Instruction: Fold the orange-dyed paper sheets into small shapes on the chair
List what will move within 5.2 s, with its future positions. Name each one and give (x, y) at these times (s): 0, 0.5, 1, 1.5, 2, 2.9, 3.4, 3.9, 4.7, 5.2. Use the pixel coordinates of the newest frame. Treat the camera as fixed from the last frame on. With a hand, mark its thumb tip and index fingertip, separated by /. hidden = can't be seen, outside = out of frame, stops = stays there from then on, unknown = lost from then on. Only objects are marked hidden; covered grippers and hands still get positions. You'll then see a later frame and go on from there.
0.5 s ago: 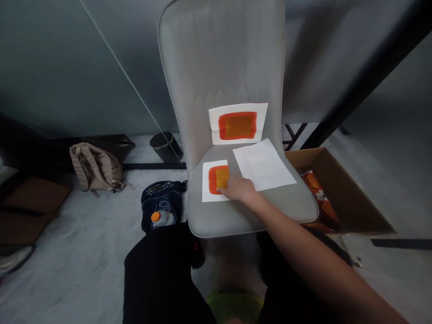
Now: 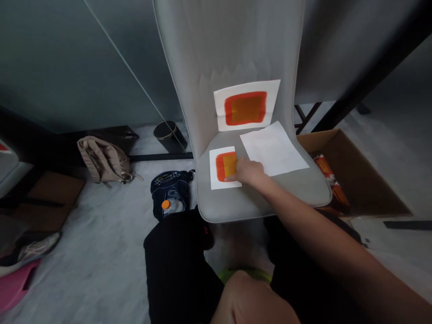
white paper sheet with orange-gold patch: (225, 167) (214, 174) (235, 175) (233, 181) (233, 182) (231, 190) (228, 184) (229, 184) (230, 183) (228, 180)
right hand: (225, 178)/(238, 165) (227, 179)/(223, 165) (249, 167)/(235, 167) (245, 186)/(235, 181) (246, 190)/(236, 188) (254, 201)/(245, 194) (245, 175)/(241, 174) (242, 172)/(241, 168) (240, 199)/(235, 185) (239, 198)/(236, 183)

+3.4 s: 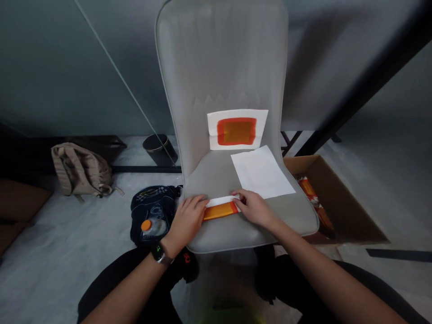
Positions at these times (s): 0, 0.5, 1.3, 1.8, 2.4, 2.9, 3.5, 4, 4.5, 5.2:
left hand: (205, 209)/(211, 203) (222, 219)/(223, 201) (222, 215)/(226, 198) (220, 212)/(225, 198) (220, 212)/(225, 197) (220, 212)/(226, 198) (220, 211)/(226, 198) (220, 211)/(225, 197) (213, 207)/(205, 189) (205, 229)/(205, 207)
right hand: (235, 199)/(231, 197) (233, 196)/(231, 191) (229, 226)/(225, 210) (228, 225)/(225, 208) (229, 225)/(227, 208) (229, 225)/(227, 209) (227, 234)/(222, 213) (216, 242)/(220, 210) (228, 237)/(231, 208) (232, 209)/(228, 197)

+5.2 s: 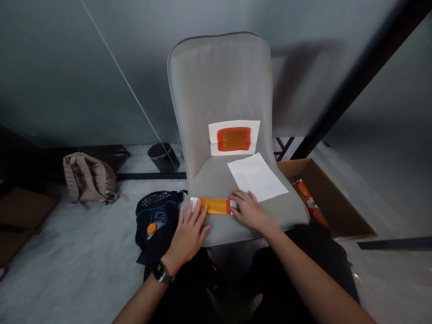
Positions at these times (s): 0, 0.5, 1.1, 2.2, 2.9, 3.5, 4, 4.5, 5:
white paper sheet with orange-gold patch: (214, 206) (213, 206) (213, 206) (224, 201) (228, 208) (227, 199) stops
left hand: (209, 224)/(208, 205) (200, 215)/(192, 201) (200, 207)/(203, 199) (216, 212)/(216, 204) (224, 219)/(226, 217) (226, 218)/(231, 205) (230, 226)/(231, 207) unknown
right hand: (233, 206)/(229, 197) (232, 207)/(226, 202) (228, 211)/(226, 200) (243, 208)/(241, 209) (244, 214)/(242, 216) (241, 206)/(238, 204) (235, 227)/(233, 208) (233, 230)/(238, 206) (232, 229)/(238, 205)

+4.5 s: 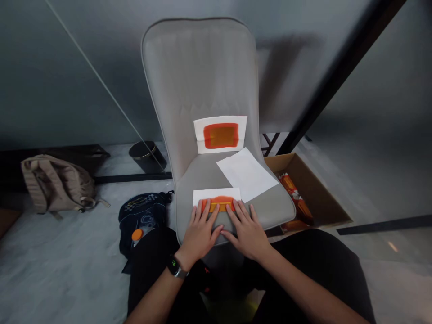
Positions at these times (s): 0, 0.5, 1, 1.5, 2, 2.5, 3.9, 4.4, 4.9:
white paper sheet with orange-gold patch: (217, 201) (217, 201) (217, 201) (217, 201) (217, 202) (217, 201) (221, 210) (220, 204) (220, 204)
right hand: (223, 231)/(227, 206) (222, 230)/(227, 205) (217, 243)/(224, 206) (217, 243)/(227, 208) (216, 243)/(227, 207) (215, 244)/(227, 207) (326, 196)/(312, 215) (213, 260)/(202, 237) (217, 268)/(204, 250)

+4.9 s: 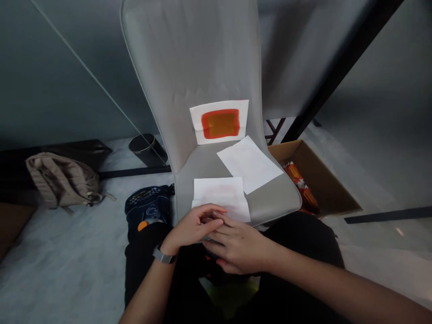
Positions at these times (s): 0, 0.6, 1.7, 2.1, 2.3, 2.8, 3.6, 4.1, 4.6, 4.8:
white paper sheet with orange-gold patch: (220, 198) (220, 198) (220, 198) (220, 198) (220, 198) (220, 198) (218, 207) (219, 212) stops
left hand: (222, 221)/(227, 213) (219, 233)/(218, 224) (225, 254)/(223, 242) (227, 258)/(224, 247) (226, 256)/(221, 247) (215, 207)/(216, 202) (216, 220)/(221, 211) (209, 213)/(214, 202) (210, 213)/(213, 198) (212, 213)/(210, 196)
right hand: (218, 262)/(204, 244) (212, 269)/(221, 269) (213, 304)/(232, 291) (213, 312)/(230, 295) (212, 306)/(232, 294) (247, 187)/(245, 179) (234, 190)/(228, 185) (234, 204)/(225, 199) (234, 213)/(225, 203) (232, 216)/(225, 203)

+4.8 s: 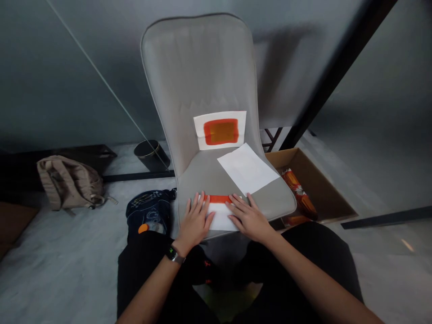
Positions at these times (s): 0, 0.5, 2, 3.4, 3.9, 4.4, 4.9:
left hand: (212, 213)/(210, 197) (208, 205)/(212, 193) (237, 225)/(233, 200) (233, 219)/(227, 199) (233, 218)/(227, 197) (233, 218)/(228, 197) (232, 216)/(232, 196)
right hand: (231, 216)/(224, 204) (233, 208)/(224, 200) (236, 197)/(239, 197) (237, 199)/(238, 196) (237, 208)/(228, 203) (243, 210)/(230, 203) (239, 213)/(229, 203)

